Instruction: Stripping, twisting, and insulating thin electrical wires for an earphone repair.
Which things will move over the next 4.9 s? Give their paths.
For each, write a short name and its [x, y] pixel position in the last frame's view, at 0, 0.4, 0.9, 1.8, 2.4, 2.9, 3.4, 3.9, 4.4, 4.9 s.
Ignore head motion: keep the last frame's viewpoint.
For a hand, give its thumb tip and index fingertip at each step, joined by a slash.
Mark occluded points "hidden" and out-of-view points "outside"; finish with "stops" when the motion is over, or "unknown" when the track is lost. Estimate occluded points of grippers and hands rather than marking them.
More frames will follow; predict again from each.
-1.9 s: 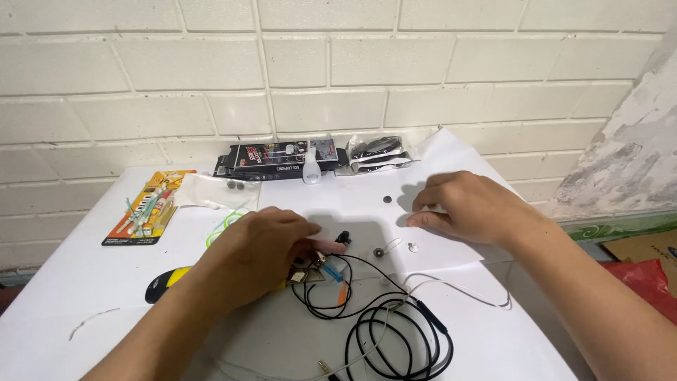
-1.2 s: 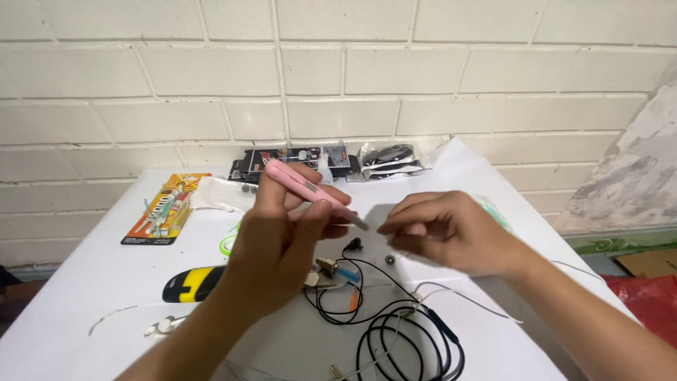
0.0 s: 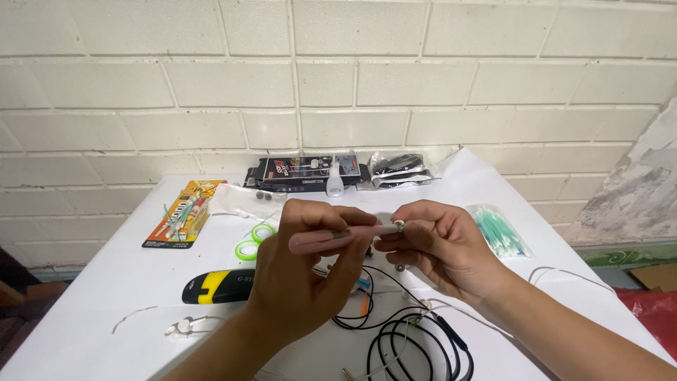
pink pen-style craft knife: [338, 236] [342, 242] [330, 232] [344, 255] [340, 257] [336, 264] [358, 279] [302, 242] [308, 253] [309, 251]
round metal earphone driver: [400, 267] [400, 267] [400, 267] [400, 267] [403, 257] [423, 248] [442, 240] stops
small round earbud head piece: [399, 224] [393, 229] [400, 223] hidden hidden hidden [434, 206] [429, 218] [423, 230] [416, 244]
left hand: [360, 240]/[338, 225] [363, 243]/[346, 230] [343, 229]/[334, 242] [344, 268]/[343, 253] [334, 264]/[333, 254] [338, 269]/[334, 264] [364, 274]/[346, 277] [295, 246]/[298, 237] [303, 256]/[305, 247] [311, 253]/[304, 256]
right hand: [409, 227]/[393, 223] [405, 230]/[388, 227] [407, 223]/[397, 220] [414, 231]/[413, 225] [408, 263]/[409, 256] [414, 231]/[423, 241] [438, 215]/[431, 205] [412, 245]/[414, 237] [378, 278]/[358, 265] [370, 291]/[358, 298]

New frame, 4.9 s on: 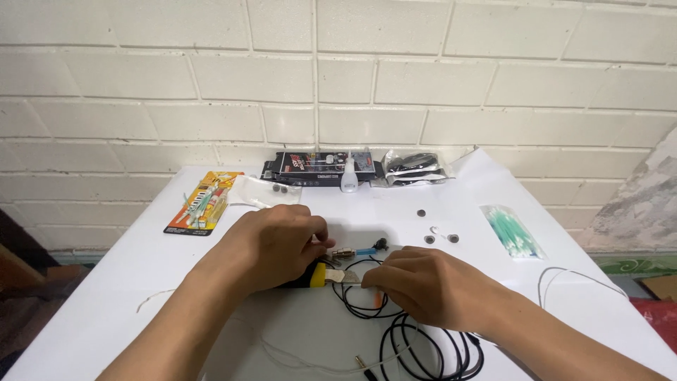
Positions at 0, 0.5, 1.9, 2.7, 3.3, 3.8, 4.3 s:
pink pen-style craft knife: [324, 242] hidden hidden hidden [317, 245] [339, 203] [361, 234]
white earphone stem piece: [422, 256] [422, 256] [418, 251] [409, 243] [414, 224] [397, 229] [387, 232]
blue lighter with metal tip: [355, 252] [355, 252] [370, 253] [374, 248] [363, 275] stops
left hand: [325, 243]/[318, 247] [321, 249]/[324, 242] [355, 264]/[361, 260] [363, 256]/[377, 241] [310, 234]/[312, 233] [356, 217]/[348, 205] [377, 239]/[377, 223]
right hand: [382, 283]/[371, 289] [448, 229]/[432, 214] [422, 253]/[410, 245] [416, 239]/[403, 232] [420, 232]/[412, 214] [399, 238]/[395, 215] [388, 250]/[375, 220]

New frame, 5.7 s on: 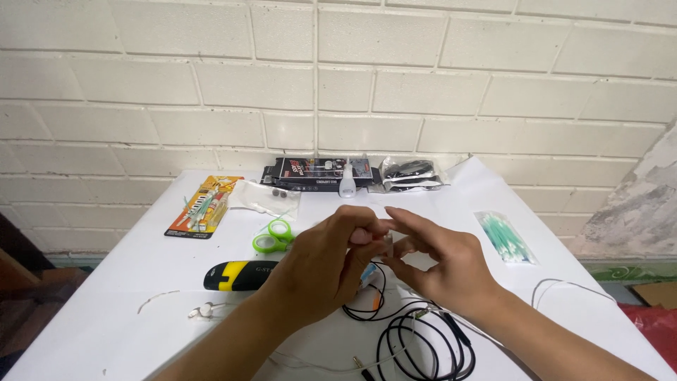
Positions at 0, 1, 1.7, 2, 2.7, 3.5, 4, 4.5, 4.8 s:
pink pen-style craft knife: [362, 236] [371, 249] [349, 221] [342, 219] [372, 244] hidden hidden hidden hidden
white earphone stem piece: [388, 244] [392, 249] [390, 239] [390, 237] [398, 228] stops
left hand: [378, 246]/[374, 228] [374, 248]/[387, 234] [375, 224]/[347, 218] [365, 208]/[328, 213] [389, 251]/[388, 230] [369, 269]/[397, 266] [359, 276]/[398, 269] [368, 282]/[406, 270] [387, 259]/[398, 247]
right hand: [387, 259]/[392, 210] [392, 258]/[417, 195] [391, 267]/[406, 193] [391, 264]/[402, 190] [393, 259]/[429, 172] [402, 253]/[431, 172] [399, 263]/[423, 181] [404, 264]/[414, 187] [401, 260]/[422, 182]

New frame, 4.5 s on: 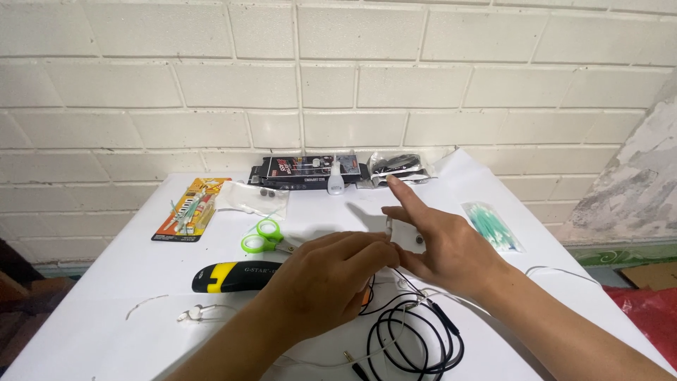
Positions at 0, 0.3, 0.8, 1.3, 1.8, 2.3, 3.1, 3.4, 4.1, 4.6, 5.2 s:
pink pen-style craft knife: hidden hidden [332, 219] [333, 220] [333, 222] [337, 228] [336, 224] [339, 234] [339, 229] [340, 224] [327, 210]
white earphone stem piece: [388, 225] [389, 224] [390, 219] [393, 219] [394, 219] [390, 214] [391, 212] [390, 213] [393, 211] [388, 219] [387, 221]
left hand: [354, 276]/[391, 262] [371, 253]/[381, 240] [354, 219]/[340, 204] [360, 220]/[349, 213] [355, 220]/[355, 216] [355, 227]/[360, 224] [357, 225]/[359, 221] [363, 232]/[360, 235] [359, 232]/[366, 220] [363, 229]/[361, 218] [340, 205]/[332, 204]
right hand: [392, 257]/[398, 180] [389, 253]/[406, 175] [388, 240]/[420, 176] [394, 237]/[424, 174] [400, 231]/[419, 169] [397, 228]/[410, 157] [398, 231]/[412, 160] [396, 231]/[412, 159] [397, 228]/[413, 158] [394, 238]/[408, 164] [388, 245]/[405, 168]

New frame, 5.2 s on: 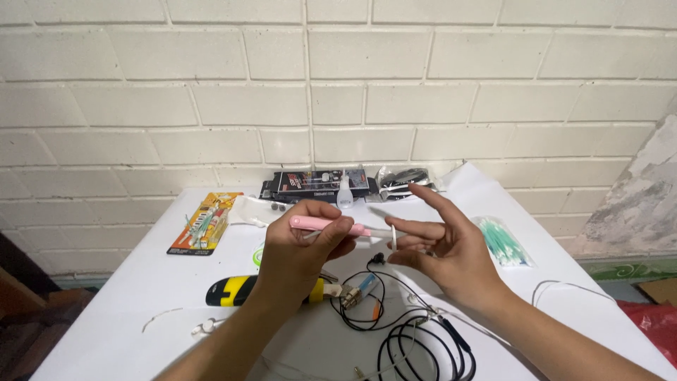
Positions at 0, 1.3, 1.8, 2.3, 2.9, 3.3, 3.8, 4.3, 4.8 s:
pink pen-style craft knife: [334, 226] [334, 229] [325, 227] [318, 233] [317, 218] [315, 228] [317, 234] [317, 234] [334, 254]
white earphone stem piece: [394, 237] [397, 235] [387, 246] [387, 243] stops
left hand: [347, 222]/[339, 220] [351, 234]/[353, 222] [355, 233]/[344, 229] [369, 247]/[365, 233] [367, 236]/[351, 231] [368, 241]/[355, 232] [366, 241]/[354, 235] [370, 245]/[358, 239] [374, 243]/[366, 241]
right hand: [395, 261]/[410, 184] [402, 248]/[409, 191] [387, 273]/[402, 207] [397, 252]/[401, 200] [382, 277]/[408, 203] [383, 269]/[410, 199] [387, 260]/[412, 189] [394, 251]/[405, 183] [377, 269]/[394, 188]

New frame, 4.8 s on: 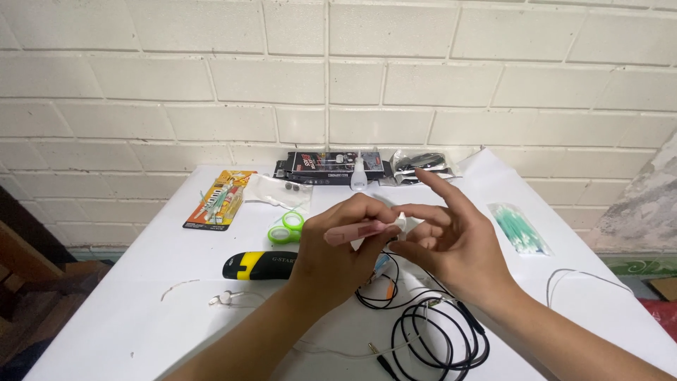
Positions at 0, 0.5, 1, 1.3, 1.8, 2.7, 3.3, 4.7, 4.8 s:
pink pen-style craft knife: [355, 232] [361, 235] [371, 248] [369, 239] [342, 213] [317, 211] [314, 200] [352, 252] [353, 252]
white earphone stem piece: [401, 224] [399, 230] [402, 231] [404, 232] [407, 234] [422, 216] [408, 220] [392, 221] [392, 220]
left hand: [396, 223]/[388, 220] [371, 222]/[384, 229] [367, 233]/[386, 228] [370, 233]/[388, 232] [400, 229]/[382, 219] [371, 212]/[367, 205] [366, 198]/[372, 195] [388, 220]/[391, 229] [386, 223]/[387, 227]
right hand: [395, 250]/[417, 170] [395, 255]/[414, 178] [390, 256]/[413, 178] [394, 252]/[417, 185] [396, 261]/[431, 191] [411, 237]/[440, 172] [405, 237]/[413, 181] [398, 219]/[388, 241] [400, 220]/[389, 236]

